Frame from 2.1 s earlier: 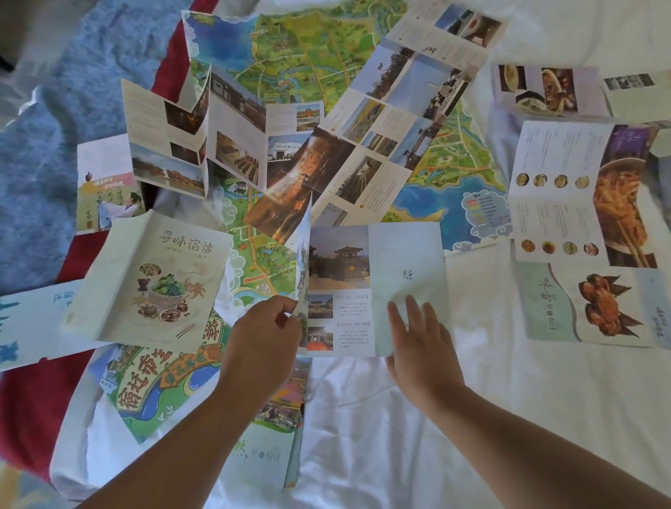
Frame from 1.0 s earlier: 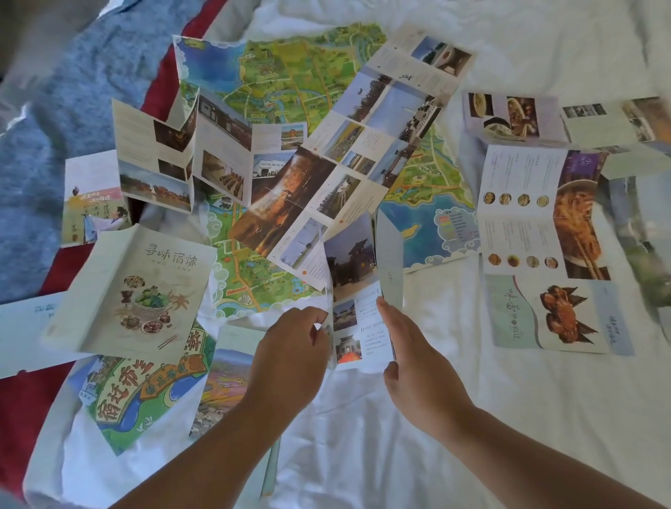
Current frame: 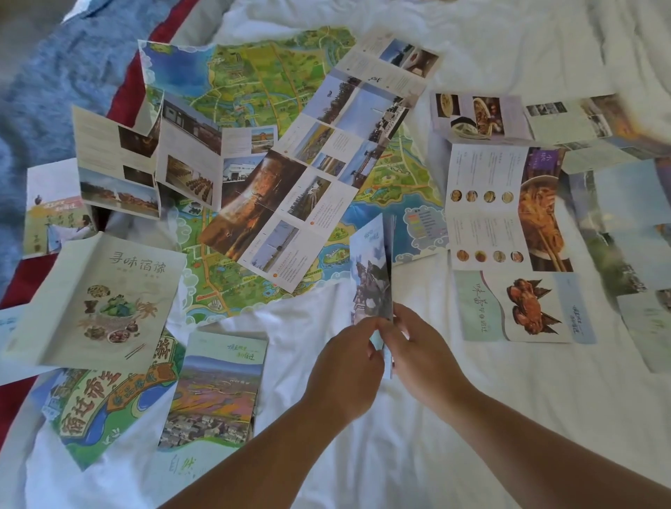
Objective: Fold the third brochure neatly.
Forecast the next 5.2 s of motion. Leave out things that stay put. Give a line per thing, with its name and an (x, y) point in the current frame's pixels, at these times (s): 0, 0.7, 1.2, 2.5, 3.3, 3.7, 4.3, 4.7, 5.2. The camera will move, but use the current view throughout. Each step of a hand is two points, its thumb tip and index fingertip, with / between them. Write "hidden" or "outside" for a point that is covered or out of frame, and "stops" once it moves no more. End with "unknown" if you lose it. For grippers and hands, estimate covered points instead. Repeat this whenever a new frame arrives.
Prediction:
light blue brochure with horse statue cover: (372, 289) (395, 354) (391, 356) (387, 356) (375, 374) (261, 404) (240, 409) stops
left hand: (375, 342)/(394, 324) (391, 400)/(394, 367) (400, 354)/(389, 296) (376, 428)/(395, 379) (343, 374)/(348, 366) (219, 413)/(227, 393) (232, 402)/(223, 366) (236, 415)/(226, 379) (242, 442)/(224, 395)
right hand: (382, 318)/(369, 312) (435, 387)/(420, 371) (390, 357)/(398, 293) (393, 438)/(395, 383) (403, 377)/(405, 359) (272, 418)/(261, 407) (233, 416)/(238, 341) (238, 413)/(243, 336) (238, 416)/(241, 338)

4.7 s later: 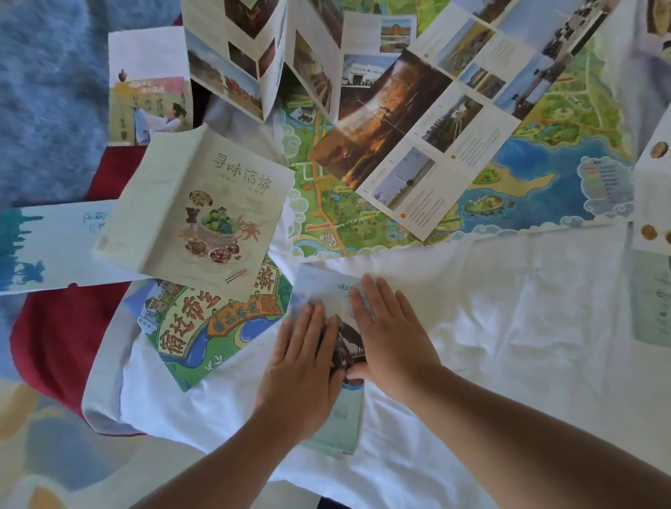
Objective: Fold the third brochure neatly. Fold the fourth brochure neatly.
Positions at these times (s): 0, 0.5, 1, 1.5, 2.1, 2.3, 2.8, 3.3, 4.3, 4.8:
light blue brochure with horse statue cover: (338, 357) (332, 357) (333, 360) (304, 374) stops
peach brochure with red gate cover and scenic photos: (470, 76) (470, 76) (470, 76) (470, 76) (470, 76) (470, 76) (470, 76) (467, 85) (472, 102) (504, 192)
left hand: (340, 366)/(325, 323) (341, 394)/(321, 340) (342, 396)/(320, 343) (298, 342)/(287, 300) (366, 286)/(354, 237) (412, 268)/(405, 228) (425, 234)/(432, 199) (425, 251)/(423, 219) (416, 257)/(419, 252) (397, 351)/(414, 324)
right hand: (341, 364)/(353, 281) (340, 367)/(352, 282) (346, 378)/(347, 292) (372, 358)/(388, 278) (404, 305)/(429, 242) (435, 307)/(462, 248) (476, 310)/(498, 254) (484, 312)/(503, 257) (492, 308)/(512, 253) (522, 313)/(547, 260)

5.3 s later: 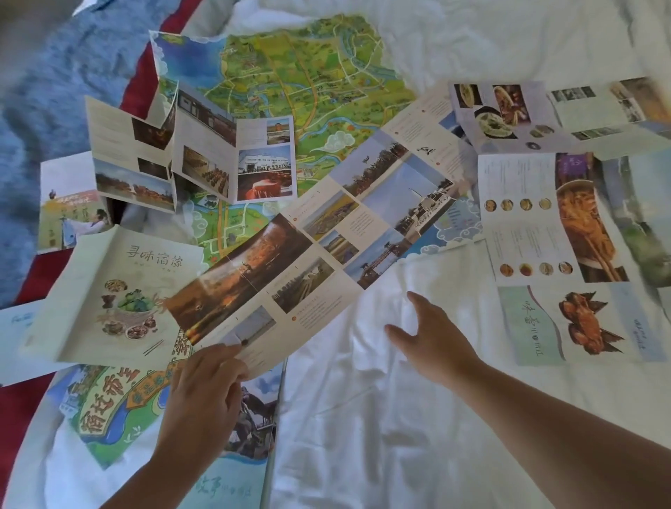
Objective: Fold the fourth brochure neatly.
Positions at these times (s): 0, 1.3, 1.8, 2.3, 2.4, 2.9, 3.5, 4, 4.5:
peach brochure with red gate cover and scenic photos: (330, 236) (322, 271) (319, 270) (317, 266) (319, 266) (318, 272) (352, 299) (389, 306) (399, 308)
left hand: (231, 391)/(238, 384) (188, 398)/(196, 402) (184, 393)/(196, 383) (180, 397)/(189, 389) (182, 391)/(189, 384) (167, 386)/(182, 367) (205, 384)/(223, 358) (259, 378)/(280, 358) (337, 386)/(358, 353)
right hand: (385, 323)/(408, 287) (373, 314)/(372, 319) (376, 337)/(372, 339) (382, 270)/(427, 225) (380, 273)/(424, 229) (393, 265)/(396, 268) (500, 324)/(516, 348) (516, 363)/(525, 395) (483, 348)/(496, 376)

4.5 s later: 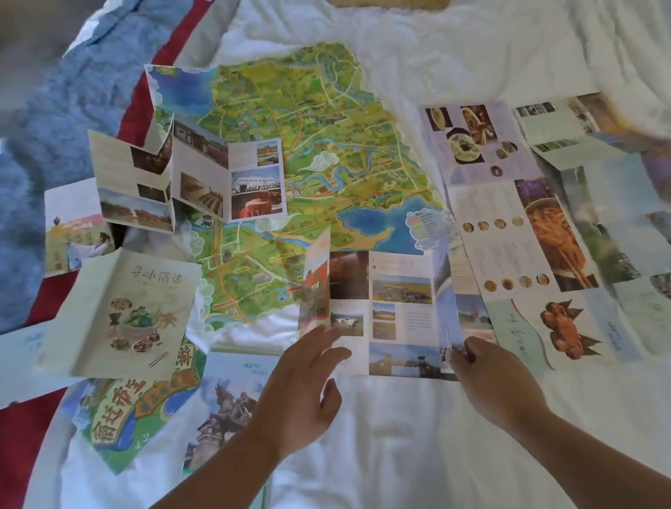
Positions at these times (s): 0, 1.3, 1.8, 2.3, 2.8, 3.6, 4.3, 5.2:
peach brochure with red gate cover and scenic photos: (383, 313) (399, 313) (409, 315) (460, 317) (472, 318) (480, 318) (476, 319) (456, 344)
left hand: (328, 385)/(346, 354) (362, 368)/(361, 321) (363, 372)/(368, 325) (429, 381)/(440, 331) (467, 394)/(478, 342) (482, 396)/(484, 341) (470, 393)/(471, 341) (413, 390)/(407, 386)
right hand: (456, 345)/(467, 368) (481, 329)/(484, 347) (486, 330)/(491, 351) (483, 338)/(473, 345) (480, 335)/(459, 344) (502, 352)/(494, 343) (496, 377)/(498, 383) (472, 377)/(465, 372)

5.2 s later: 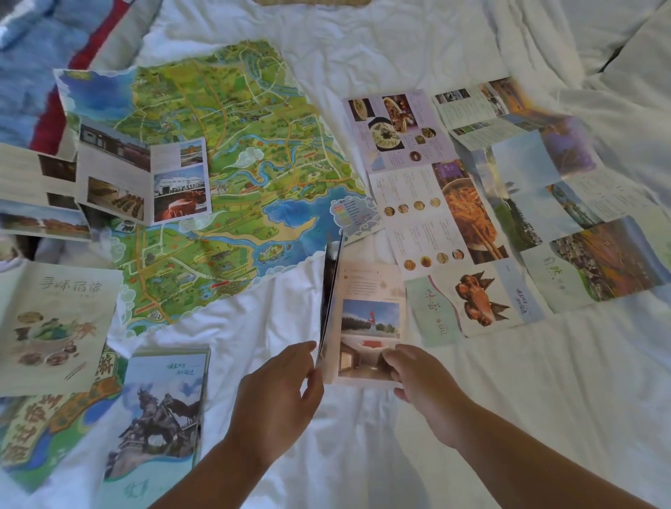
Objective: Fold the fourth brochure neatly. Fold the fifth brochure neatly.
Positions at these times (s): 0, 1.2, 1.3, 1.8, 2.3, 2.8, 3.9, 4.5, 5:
peach brochure with red gate cover and scenic photos: (362, 320) (354, 344) (356, 345) (362, 350) (355, 348) (324, 364) (179, 429) (166, 431) (159, 410)
left hand: (312, 367)/(312, 365) (351, 407)/(355, 365) (349, 407)/(354, 365) (367, 326)/(366, 295) (326, 416)/(335, 392) (287, 352)/(294, 345) (182, 398)/(175, 366) outside/(170, 494) (232, 376)/(236, 367)
right hand: (380, 350)/(378, 347) (378, 345)/(378, 354) (370, 361)/(376, 343) (357, 357)/(378, 301) (357, 372)/(378, 303) (333, 345)/(351, 320) (195, 414)/(191, 344) (198, 412)/(193, 342) (266, 356)/(283, 302)

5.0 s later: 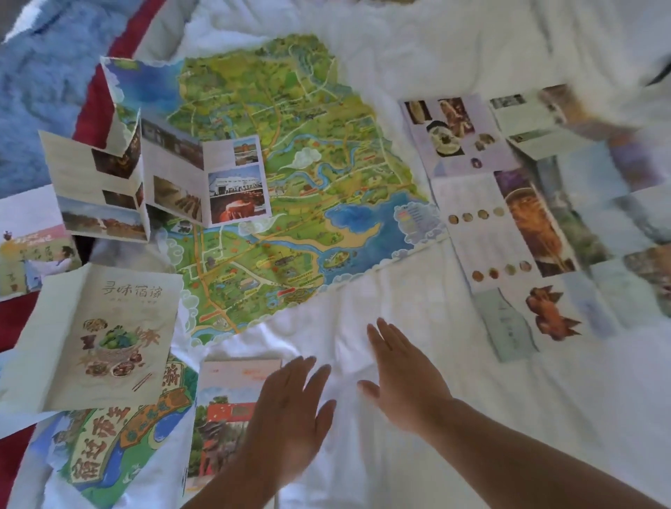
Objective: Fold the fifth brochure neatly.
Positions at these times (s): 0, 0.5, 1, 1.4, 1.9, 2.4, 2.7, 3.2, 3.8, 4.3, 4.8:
purple food brochure with crab cover: (498, 220) (498, 220) (498, 220) (495, 232) (493, 246) (501, 252) (512, 250) (510, 251) (487, 293) (499, 291) (518, 302)
left hand: (333, 393)/(322, 380) (453, 379)/(441, 347) (516, 338)/(484, 311) (517, 334)/(521, 339) (549, 363)/(551, 371) (536, 292)/(516, 285) (560, 271)/(566, 262) (606, 308)/(619, 292) (490, 301)/(486, 300) (505, 276)/(499, 283) (515, 297)/(506, 300)
right hand: (355, 370)/(367, 313) (495, 366)/(506, 317) (589, 350)/(598, 316) (607, 334)/(614, 345) (611, 359)/(616, 355) (648, 366)/(655, 363) (650, 376)/(651, 372) (627, 347)/(622, 346) stops

